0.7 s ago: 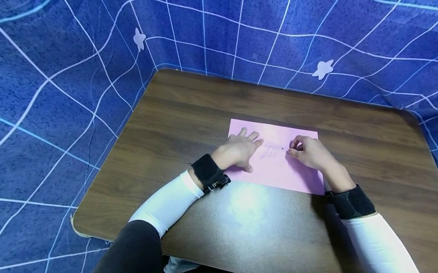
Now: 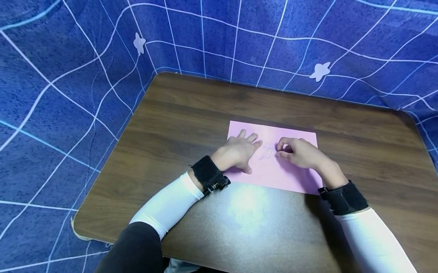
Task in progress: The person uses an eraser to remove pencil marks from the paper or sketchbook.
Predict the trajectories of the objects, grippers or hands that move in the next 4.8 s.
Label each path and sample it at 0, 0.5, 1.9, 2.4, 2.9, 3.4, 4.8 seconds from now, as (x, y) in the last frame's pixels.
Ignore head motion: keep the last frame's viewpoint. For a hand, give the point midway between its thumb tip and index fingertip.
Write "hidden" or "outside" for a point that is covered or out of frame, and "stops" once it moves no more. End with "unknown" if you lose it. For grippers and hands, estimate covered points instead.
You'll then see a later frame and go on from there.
small eraser: (277, 153) (284, 151) (290, 148) (277, 148) (287, 150) (277, 146) (290, 148)
right hand: (274, 153) (282, 151) (285, 148) (275, 149) (284, 149) (274, 147) (286, 147)

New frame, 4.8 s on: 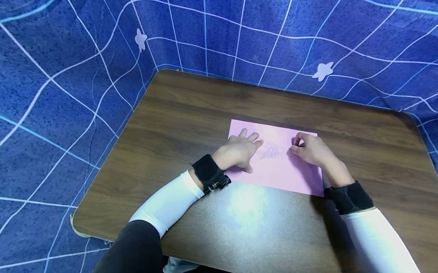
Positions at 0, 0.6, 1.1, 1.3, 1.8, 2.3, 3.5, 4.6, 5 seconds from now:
small eraser: (292, 148) (277, 152) (292, 152) (293, 151) (284, 151) (299, 149) (273, 154) (262, 157) (277, 155)
right hand: (287, 147) (275, 152) (288, 151) (291, 151) (281, 152) (295, 148) (270, 155) (260, 158) (274, 157)

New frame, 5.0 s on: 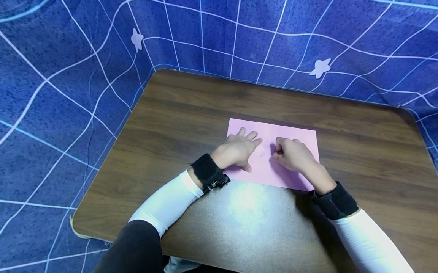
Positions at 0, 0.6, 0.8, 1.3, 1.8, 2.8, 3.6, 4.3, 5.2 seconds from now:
small eraser: (275, 153) (257, 154) (261, 153) (271, 150) (259, 152) (267, 149) (271, 152) (271, 147) (274, 150)
right hand: (273, 155) (255, 155) (259, 155) (268, 153) (257, 153) (265, 150) (269, 153) (269, 148) (271, 153)

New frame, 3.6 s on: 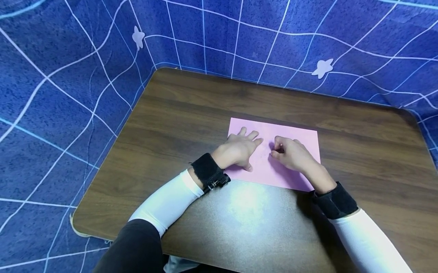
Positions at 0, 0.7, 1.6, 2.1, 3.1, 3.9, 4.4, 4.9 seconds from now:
small eraser: (272, 152) (272, 147) (275, 150) (287, 153) (272, 148) (286, 151) (261, 147) (273, 148)
right hand: (270, 153) (270, 148) (272, 153) (284, 154) (270, 150) (283, 150) (258, 148) (272, 150)

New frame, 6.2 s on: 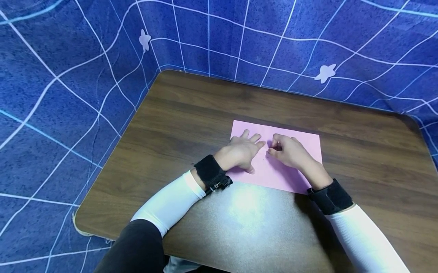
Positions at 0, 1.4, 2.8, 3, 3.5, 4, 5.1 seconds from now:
small eraser: (269, 149) (299, 153) (273, 144) (272, 144) (272, 148) (276, 144) (283, 146)
right hand: (266, 150) (295, 153) (269, 145) (269, 146) (269, 149) (273, 145) (280, 147)

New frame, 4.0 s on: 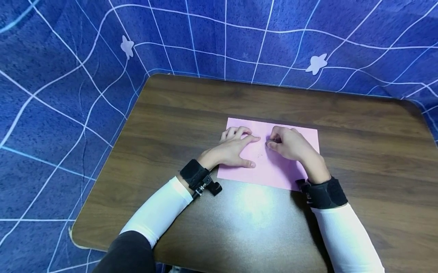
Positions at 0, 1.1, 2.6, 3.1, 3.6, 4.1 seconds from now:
small eraser: (268, 143) (276, 144) (261, 143) (265, 142) (256, 146) (279, 144)
right hand: (265, 144) (273, 146) (257, 144) (262, 144) (254, 147) (275, 145)

